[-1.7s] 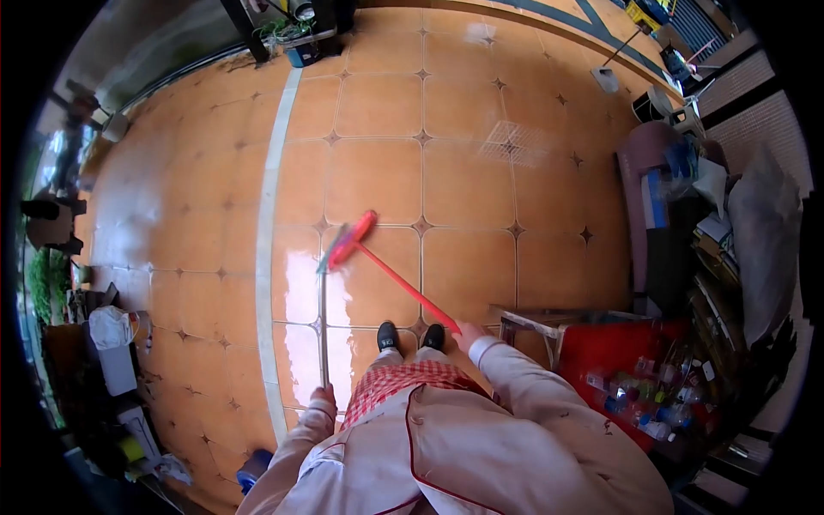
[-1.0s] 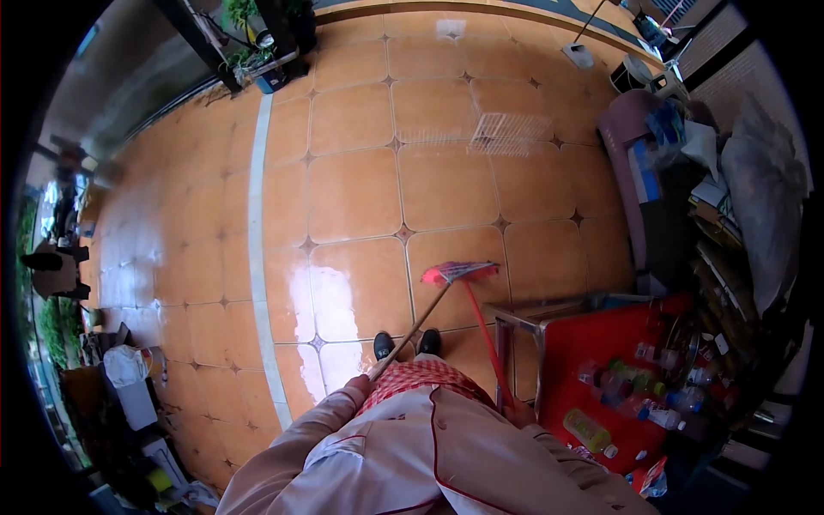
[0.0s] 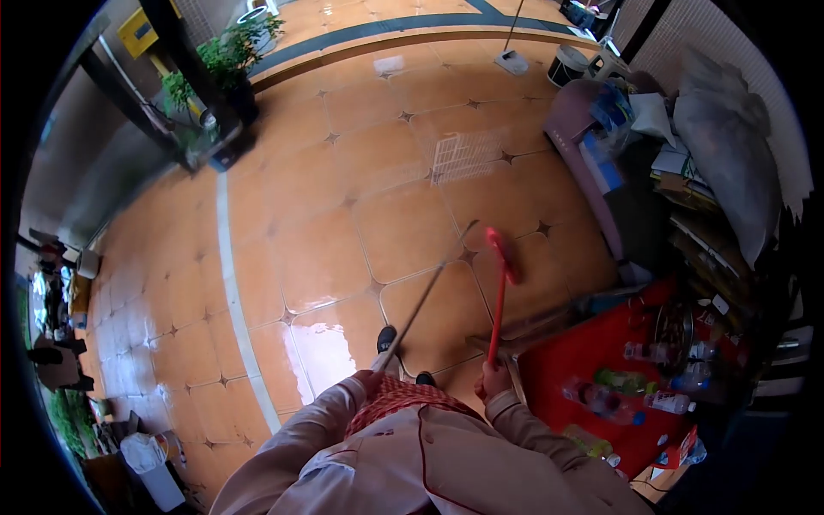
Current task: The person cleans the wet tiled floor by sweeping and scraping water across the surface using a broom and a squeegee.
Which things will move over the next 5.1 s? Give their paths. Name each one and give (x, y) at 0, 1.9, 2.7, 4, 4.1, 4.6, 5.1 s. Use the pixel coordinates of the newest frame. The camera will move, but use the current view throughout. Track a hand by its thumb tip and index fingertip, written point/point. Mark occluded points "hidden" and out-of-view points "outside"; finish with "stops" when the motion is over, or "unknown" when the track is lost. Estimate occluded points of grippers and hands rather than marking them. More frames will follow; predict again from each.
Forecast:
red broom: (500, 294) (406, 211) (516, 203) (505, 203) (486, 178) (540, 144) (628, 193)
metal-handled floor squeegee: (425, 296) (336, 245) (452, 232) (440, 192) (417, 190) (457, 136) (581, 146)
left hand: (384, 372)/(383, 383) (311, 313)/(310, 325) (410, 281)/(403, 293) (389, 221)/(378, 222) (361, 222)/(351, 224) (409, 172)/(398, 172) (552, 151)/(544, 151)
right hand: (485, 362)/(485, 370) (418, 265)/(420, 268) (507, 255)/(507, 259) (498, 253)/(501, 256) (494, 232)/(496, 237) (548, 203)/(545, 205) (612, 211)/(610, 213)

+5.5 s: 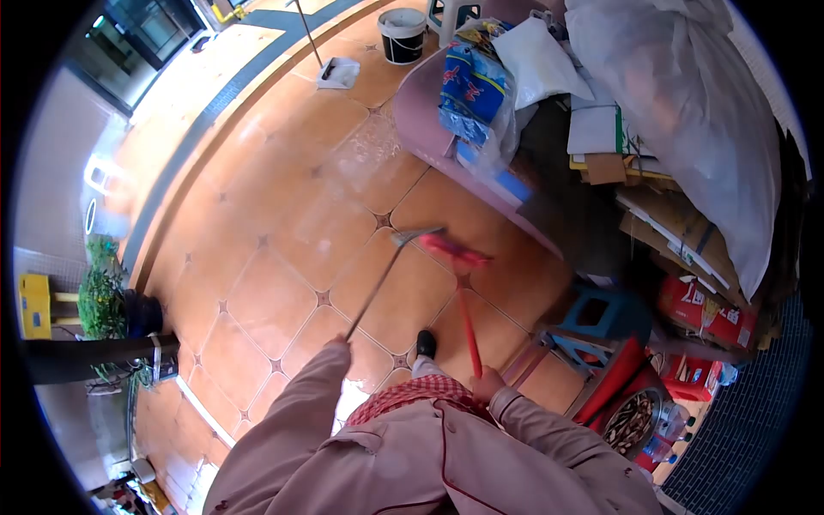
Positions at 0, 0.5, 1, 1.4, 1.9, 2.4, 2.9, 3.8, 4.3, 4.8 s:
red broom: (463, 300) (448, 261) (382, 167) (390, 185) (362, 164) (365, 165) (376, 163) (427, 194) (414, 173) (406, 162)
metal-handled floor squeegee: (381, 279) (296, 328) (305, 320) (300, 313) (295, 300) (316, 310) (323, 313) (319, 303) (319, 300) (320, 294)
left hand: (352, 342)/(345, 342) (319, 398)/(314, 404) (332, 382)/(332, 392) (330, 372)/(329, 383) (329, 348)/(335, 354) (360, 348)/(367, 353) (367, 359)/(370, 360) (366, 351)/(361, 357) stops
right hand: (475, 376)/(477, 377) (514, 355)/(515, 350) (430, 208)/(434, 208) (452, 241)/(454, 242) (419, 202)/(423, 207) (425, 195)/(428, 202) (434, 192)/(439, 198) (499, 226)/(505, 225) (487, 214)/(491, 219) (462, 203)/(467, 207)

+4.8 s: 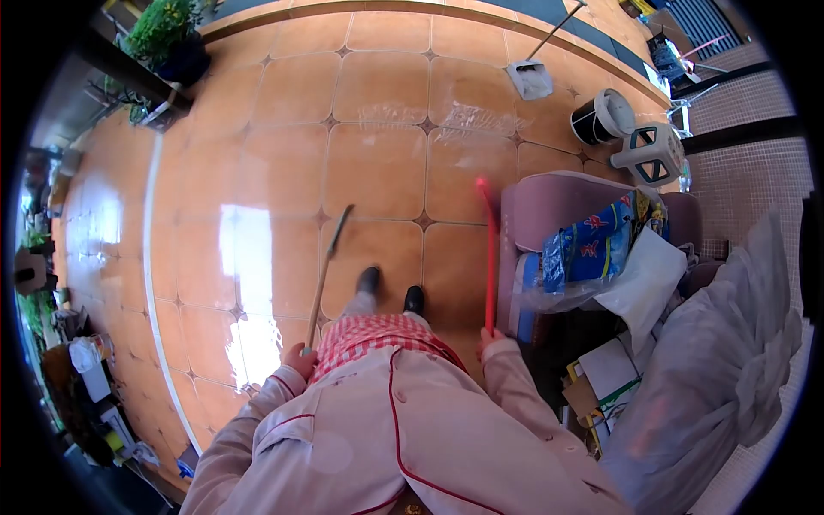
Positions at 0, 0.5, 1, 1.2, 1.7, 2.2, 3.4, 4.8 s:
red broom: (493, 255) (484, 259) (481, 289) (486, 269) (480, 300) (471, 245) (430, 251) (497, 224)
metal-handled floor squeegee: (323, 274) (322, 276) (322, 277) (322, 277) (320, 276) (325, 274) (305, 270) (340, 240)
left hand: (315, 354)/(305, 344) (317, 354)/(306, 344) (317, 356)/(304, 347) (318, 355)/(304, 346) (316, 356)/(302, 344) (316, 351)/(306, 344) (302, 343)/(291, 337) (332, 316)/(324, 315)
right hand: (485, 333)/(485, 338) (488, 335)/(492, 335) (488, 385)/(491, 380) (486, 351)/(491, 349) (495, 402)/(498, 394) (490, 350)/(495, 341) (473, 345)/(477, 338) (514, 313)/(518, 308)

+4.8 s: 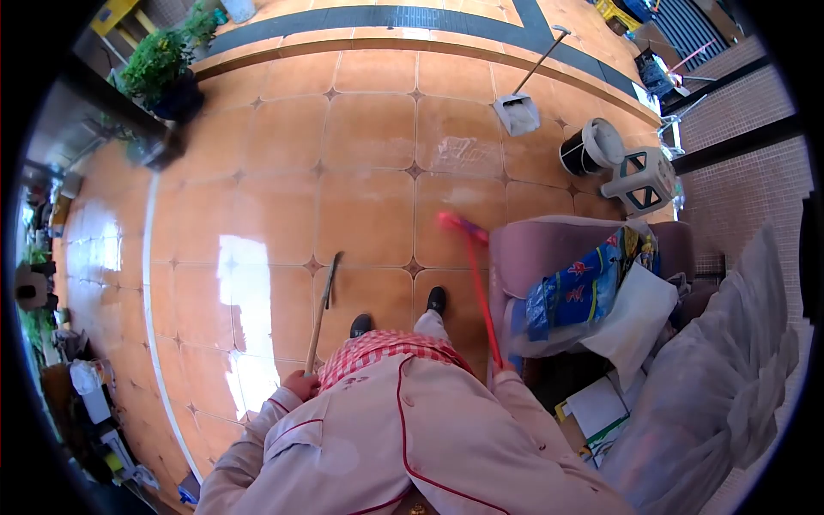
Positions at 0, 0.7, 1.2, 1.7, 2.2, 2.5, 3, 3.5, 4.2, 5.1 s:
red broom: (478, 281) (503, 248) (493, 260) (506, 256) (476, 195) (491, 217) (483, 189) (491, 205) (491, 207) (510, 201)
metal-handled floor squeegee: (322, 309) (366, 307) (370, 306) (364, 294) (350, 265) (351, 249) (362, 234) (431, 164) (452, 151) (449, 171)
left hand: (317, 380)/(310, 377) (380, 366)/(380, 375) (389, 359)/(394, 369) (371, 355)/(375, 365) (359, 318)/(361, 332) (366, 304)/(367, 320) (382, 319)/(374, 324) (408, 239)/(405, 242) (430, 198)/(430, 206) (419, 217)/(413, 211)
right hand: (495, 367)/(499, 361) (543, 332)/(544, 323) (551, 333)/(551, 325) (560, 343)/(562, 332) (545, 272)/(546, 262) (563, 288)/(564, 277) (571, 253)/(567, 240) (569, 273)/(567, 262) (562, 280)/(561, 270) (584, 260)/(583, 250)

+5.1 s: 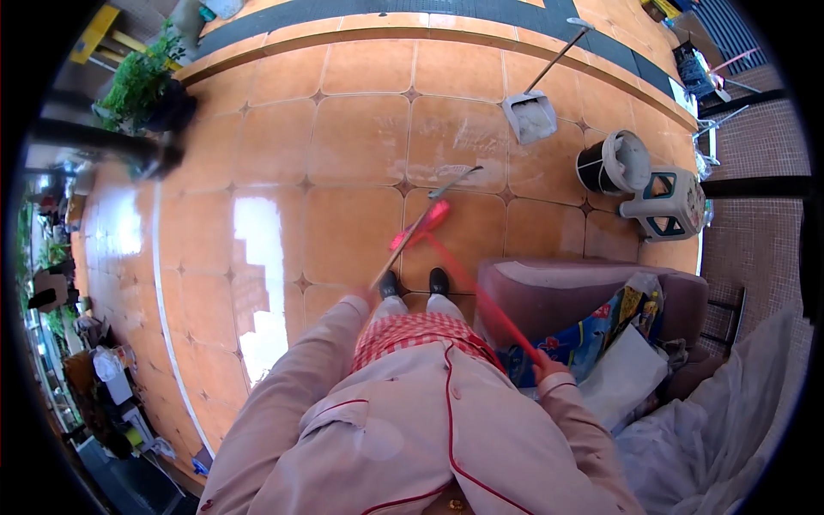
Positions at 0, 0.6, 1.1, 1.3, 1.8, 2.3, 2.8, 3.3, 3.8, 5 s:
red broom: (470, 283) (571, 278) (521, 255) (503, 249) (495, 267) (494, 254) (495, 244) (493, 245) (493, 244) (483, 252)
metal-handled floor squeegee: (412, 229) (405, 219) (374, 216) (365, 219) (351, 240) (355, 230) (358, 243) (382, 258) (398, 256) (392, 257)
left hand: (373, 287)/(369, 277) (367, 284)/(366, 286) (343, 295)/(345, 297) (333, 304)/(329, 300) (316, 321)/(310, 312) (307, 309)/(304, 295) (326, 314)/(322, 312) (339, 297)/(336, 302) (343, 289)/(346, 294) (336, 287)/(343, 294)
right hand: (538, 368)/(543, 352) (683, 425)/(689, 406) (554, 390)/(549, 384) (536, 387)/(532, 380) (507, 371)/(505, 371) (495, 350)/(498, 351) (493, 343)/(498, 343) (494, 351)/(501, 347) (498, 353)/(505, 350) (491, 352)/(494, 349)

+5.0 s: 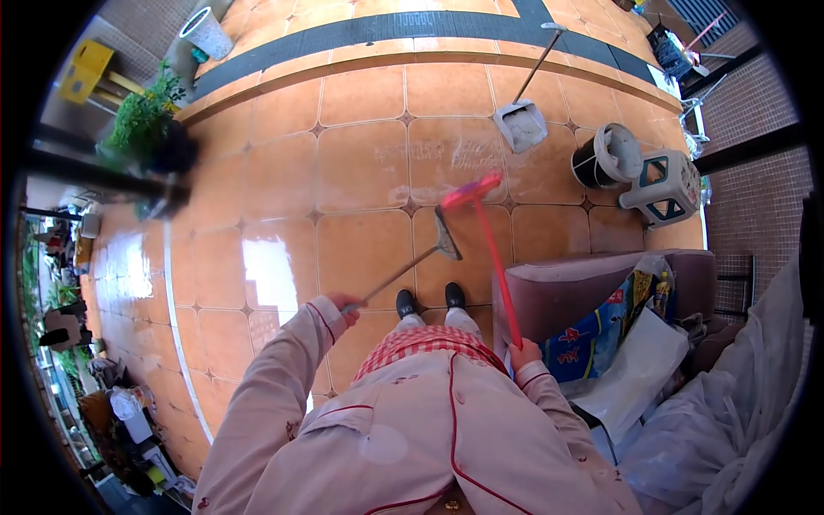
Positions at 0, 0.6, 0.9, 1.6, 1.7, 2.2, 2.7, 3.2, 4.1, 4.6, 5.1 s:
red broom: (494, 251) (582, 238) (667, 217) (686, 233) (685, 233) (671, 240) (688, 230) (675, 262) (621, 277) stops
metal-handled floor squeegee: (409, 265) (494, 211) (599, 164) (627, 149) (628, 145) (623, 145) (622, 150) (600, 151) (638, 162) (653, 159) (644, 169)
left hand: (359, 299)/(367, 305) (422, 261)/(429, 264) (540, 199)/(540, 202) (576, 177)/(574, 170) (576, 174)/(575, 167) (564, 171)/(570, 159) (567, 181)/(569, 169) (535, 190)/(536, 175) (588, 177)/(589, 166) (601, 174)/(602, 160) (592, 177)/(591, 168)
right hand: (514, 345)/(516, 343) (571, 374)/(571, 371) (633, 336)/(633, 334) (668, 310)/(662, 311) (668, 309)/(662, 311) (653, 328)/(653, 330) (667, 329)/(670, 329) (641, 368)/(641, 366) (604, 371)/(602, 371) stops

